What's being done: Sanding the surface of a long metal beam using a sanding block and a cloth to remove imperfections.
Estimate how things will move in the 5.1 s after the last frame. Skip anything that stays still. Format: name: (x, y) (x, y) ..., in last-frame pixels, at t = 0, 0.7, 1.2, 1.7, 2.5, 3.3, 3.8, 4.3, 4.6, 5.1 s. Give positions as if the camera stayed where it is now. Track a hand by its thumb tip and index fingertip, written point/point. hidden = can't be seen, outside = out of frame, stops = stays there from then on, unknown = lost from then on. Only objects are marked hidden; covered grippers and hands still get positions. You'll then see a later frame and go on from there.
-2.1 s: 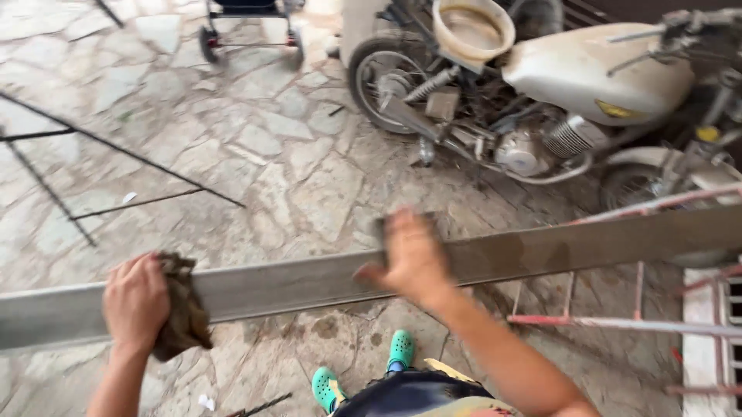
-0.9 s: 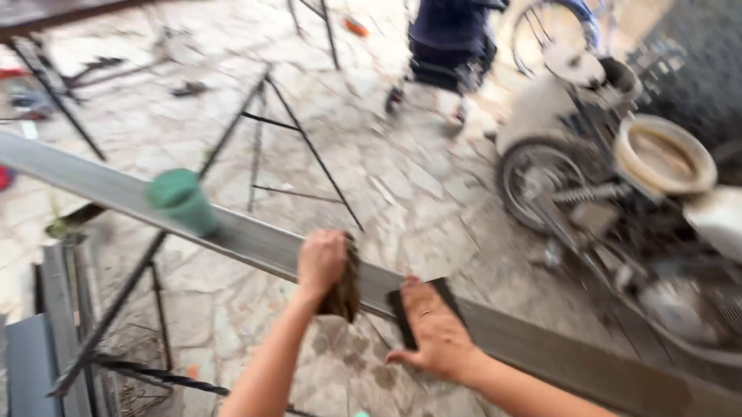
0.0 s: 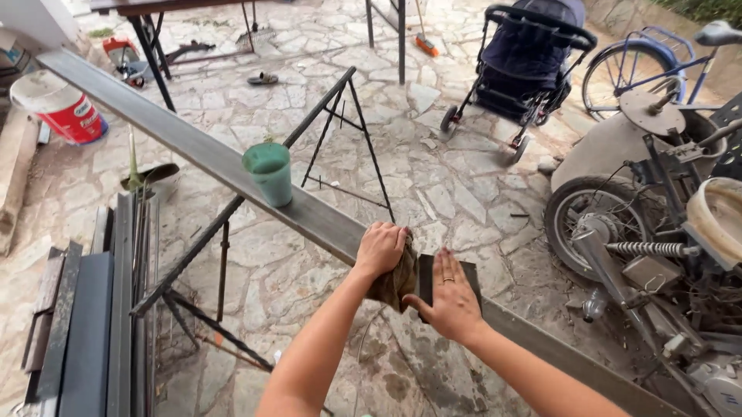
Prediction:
dark sandpaper sheet: (448, 287) (485, 317) (512, 331) (505, 339) (454, 297) (498, 324) (509, 331) (471, 296) (443, 284) (462, 298)
right hand: (404, 297)/(437, 252) (443, 326)/(473, 280) (470, 369)/(492, 302) (468, 397)/(480, 320) (423, 346)/(430, 282) (467, 350)/(482, 293) (475, 367)/(492, 301) (428, 313)/(456, 265) (397, 308)/(426, 258) (419, 322)/(444, 269)

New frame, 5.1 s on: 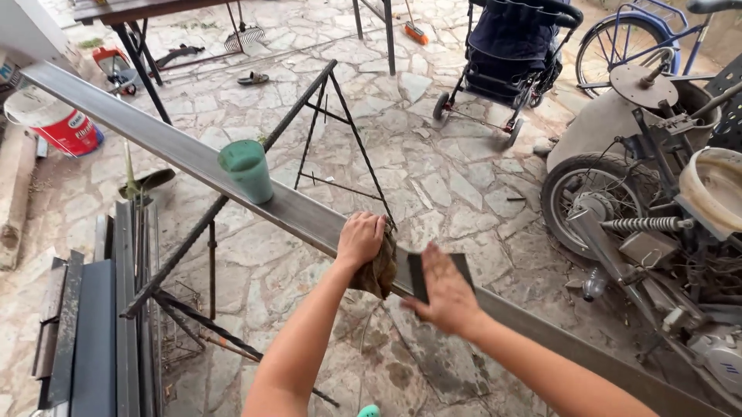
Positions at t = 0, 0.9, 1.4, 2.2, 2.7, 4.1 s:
dark sandpaper sheet: (439, 280) (506, 309) (539, 326) (553, 346) (505, 301) (449, 276)
right hand: (399, 307)/(421, 253) (469, 321)/(496, 274) (497, 337)/(526, 290) (507, 375)/(537, 314) (464, 305)/(491, 265) (408, 285)/(441, 245)

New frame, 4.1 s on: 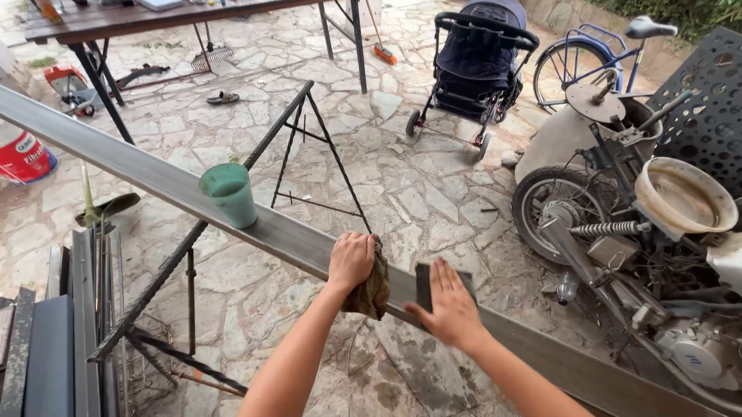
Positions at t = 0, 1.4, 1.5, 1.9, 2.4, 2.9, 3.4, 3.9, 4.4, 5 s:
dark sandpaper sheet: (444, 292) (463, 297) (448, 282) (440, 292) (440, 315) (475, 302) (463, 303) (490, 320) (460, 299) (479, 317)
right hand: (405, 304)/(434, 261) (424, 288)/(467, 266) (408, 275)/(450, 255) (398, 290)/(439, 262) (399, 323)/(433, 283) (436, 290)/(480, 272) (420, 301)/(461, 271) (451, 322)/(484, 288) (418, 298)/(457, 269) (436, 320)/(476, 283)

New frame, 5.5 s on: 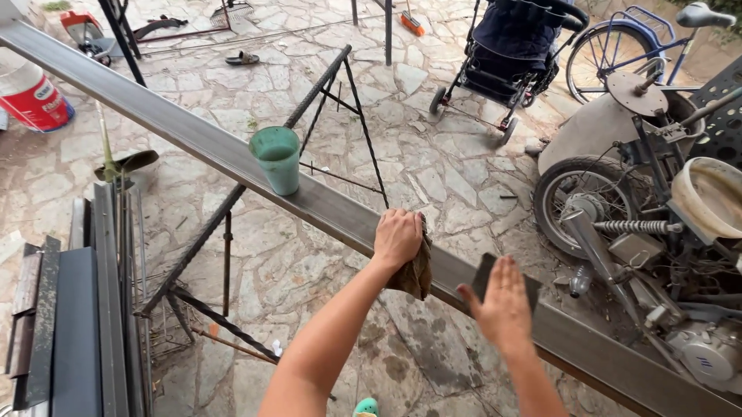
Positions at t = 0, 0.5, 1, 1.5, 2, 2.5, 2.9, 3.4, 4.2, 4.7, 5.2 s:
dark sandpaper sheet: (504, 287) (514, 312) (513, 283) (465, 280) (481, 299) (552, 338) (512, 338) (581, 358) (499, 319) (547, 299) (498, 302)
right hand: (460, 283)/(502, 258) (470, 316)/(508, 281) (471, 279)/(507, 254) (423, 287)/(458, 246) (440, 313)/(470, 267) (497, 344)/(542, 309) (447, 355)/(498, 308) (524, 350)/(580, 329) (439, 344)/(488, 290) (492, 296)/(538, 268) (454, 321)/(492, 265)

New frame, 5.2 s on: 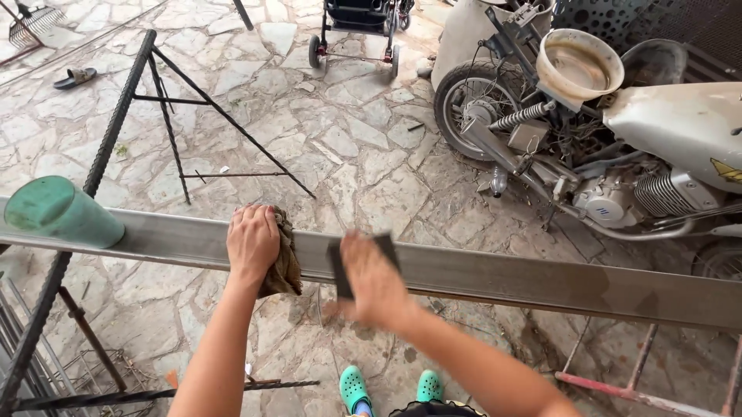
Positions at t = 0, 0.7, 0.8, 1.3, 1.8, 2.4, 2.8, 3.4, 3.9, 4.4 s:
dark sandpaper sheet: (363, 266) (426, 271) (436, 302) (450, 250) (391, 257) (383, 239) (337, 240) (352, 244) (368, 248) (425, 289)
right hand: (328, 303)/(344, 233) (376, 314)/(407, 243) (391, 358)/(412, 276) (399, 279)/(432, 225) (353, 301)/(374, 232) (336, 282)/(367, 216) (298, 296)/(317, 214) (323, 297)/(333, 221) (324, 301)/(348, 228) (377, 339)/(402, 264)

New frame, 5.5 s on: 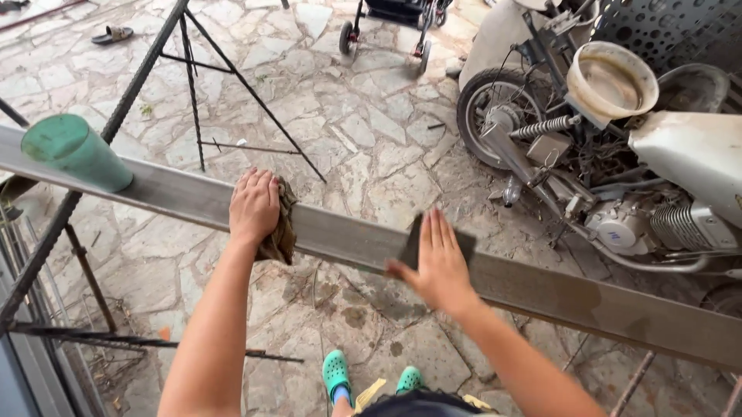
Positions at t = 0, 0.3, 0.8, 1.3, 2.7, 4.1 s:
dark sandpaper sheet: (436, 246) (425, 265) (446, 239) (439, 267) (683, 326) (105, 135)
dirty brown cloth: (277, 224) (278, 223) (279, 223) (277, 225) (534, 283) (255, 220)
left hand: (276, 180)/(271, 175) (275, 180)/(270, 175) (279, 179)/(273, 174) (281, 182)/(274, 173) (516, 284)/(533, 245) (239, 189)/(227, 171)
right hand: (385, 273)/(425, 218) (376, 315)/(403, 241) (394, 265)/(436, 212) (387, 313)/(421, 240) (720, 347)/outside (103, 122)/(100, 117)

